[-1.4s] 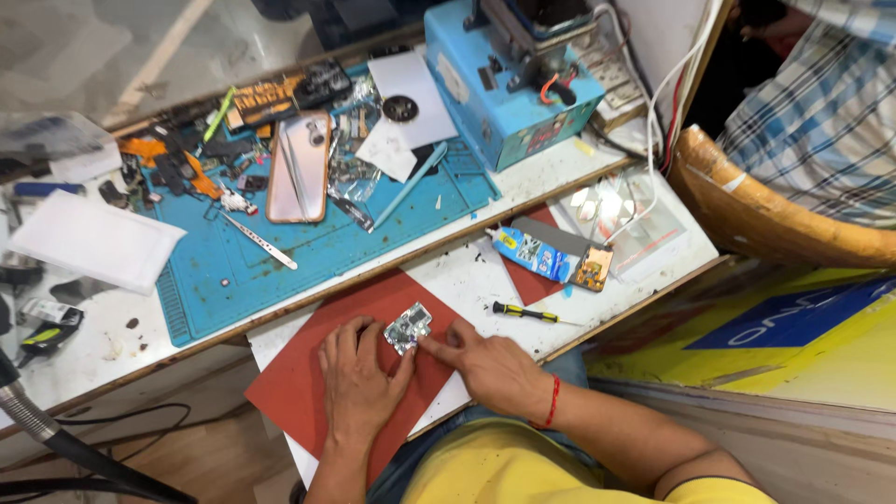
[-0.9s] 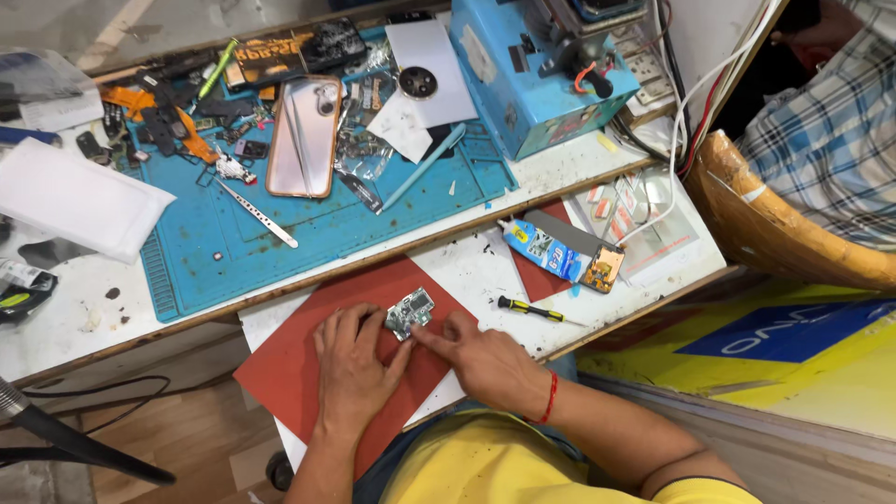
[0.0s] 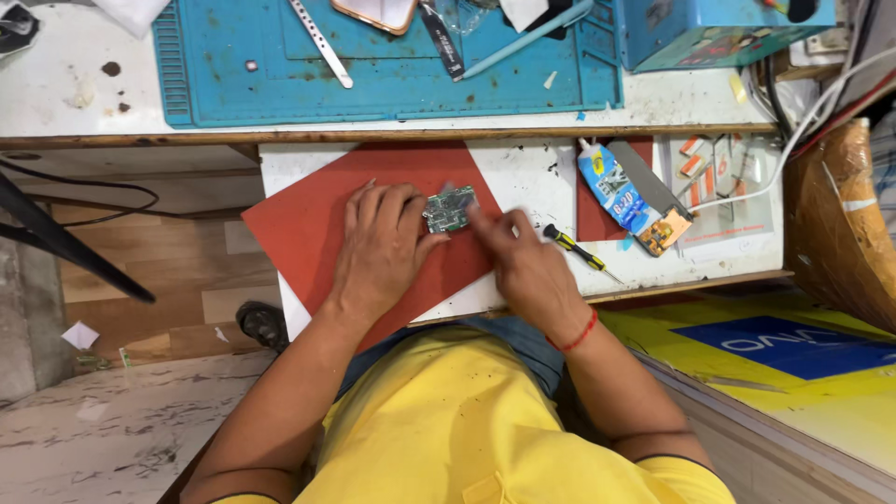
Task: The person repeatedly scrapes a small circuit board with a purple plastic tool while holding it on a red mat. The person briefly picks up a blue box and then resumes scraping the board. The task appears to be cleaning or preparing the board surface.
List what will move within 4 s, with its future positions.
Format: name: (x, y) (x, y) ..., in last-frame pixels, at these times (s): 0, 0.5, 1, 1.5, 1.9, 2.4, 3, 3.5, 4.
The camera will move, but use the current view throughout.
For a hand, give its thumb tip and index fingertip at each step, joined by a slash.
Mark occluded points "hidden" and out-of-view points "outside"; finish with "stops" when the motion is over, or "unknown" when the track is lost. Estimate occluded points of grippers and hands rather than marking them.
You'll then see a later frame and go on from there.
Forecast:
purple plastic tool: (469, 204) (465, 225) (449, 231) (448, 229) (472, 199) (476, 200) (808, 44) outside hidden
right hand: (500, 257)/(465, 216) (501, 264)/(466, 215) (494, 261)/(461, 213) (496, 262)/(462, 213) (498, 272)/(468, 220) (507, 255)/(477, 209) (754, 65)/(867, 3) outside (567, 198)/(570, 154)

